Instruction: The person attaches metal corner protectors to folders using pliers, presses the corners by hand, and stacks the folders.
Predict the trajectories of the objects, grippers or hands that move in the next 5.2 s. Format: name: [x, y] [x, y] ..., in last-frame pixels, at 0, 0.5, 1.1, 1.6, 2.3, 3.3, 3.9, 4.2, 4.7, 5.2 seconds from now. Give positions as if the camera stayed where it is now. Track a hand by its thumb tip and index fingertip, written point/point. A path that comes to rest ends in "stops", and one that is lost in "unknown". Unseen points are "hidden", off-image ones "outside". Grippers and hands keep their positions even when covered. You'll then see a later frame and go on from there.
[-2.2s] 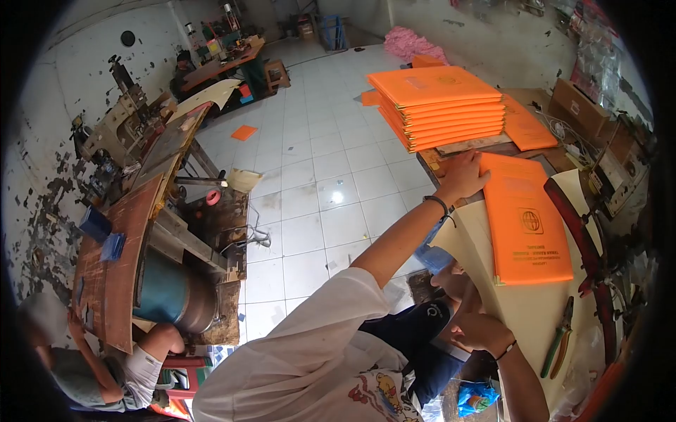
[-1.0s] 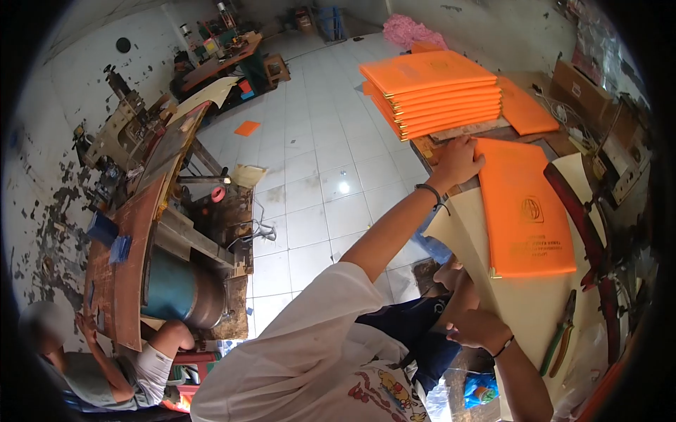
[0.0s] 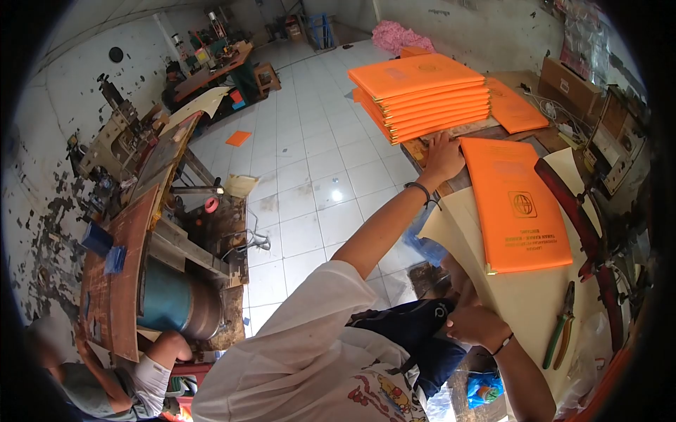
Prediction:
left hand: [458, 154]/[459, 141] [458, 155]/[459, 147] [458, 156]/[459, 146] [457, 156]/[458, 146] [458, 156]/[458, 147] [458, 156]/[458, 145] [458, 156]/[457, 145] [459, 156]/[458, 146] [464, 152]/[457, 144] [473, 153]/[459, 140]

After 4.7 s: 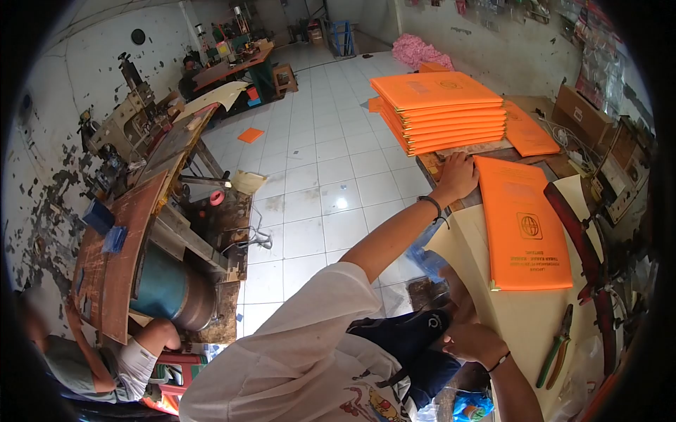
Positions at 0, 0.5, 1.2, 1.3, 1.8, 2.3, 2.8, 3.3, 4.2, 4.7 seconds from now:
left hand: [477, 170]/[470, 162] [486, 172]/[473, 158] [473, 155]/[472, 149] [472, 157]/[472, 151] [472, 157]/[474, 152] [470, 160]/[471, 155] [480, 158]/[472, 160] [473, 156]/[472, 153] [478, 162]/[475, 160] [476, 162]/[468, 163]

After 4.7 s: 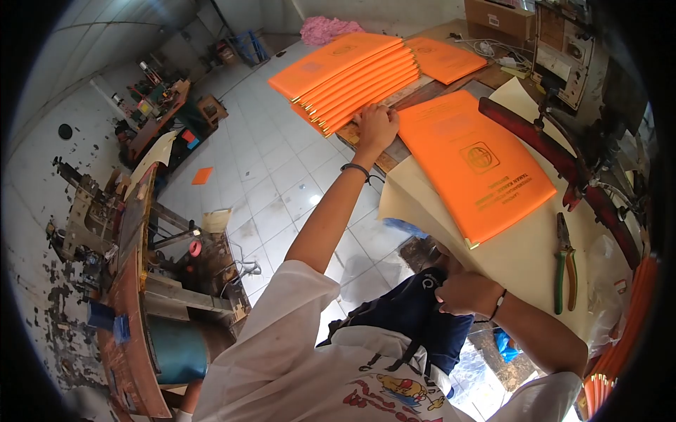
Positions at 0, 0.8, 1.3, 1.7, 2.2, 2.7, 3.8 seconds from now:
right hand: [444, 314]/[447, 302] [421, 275]/[417, 271] [450, 227]/[445, 224] [443, 244]/[452, 221] [460, 254]/[472, 241] [470, 246]/[467, 229] [473, 252]/[470, 239]

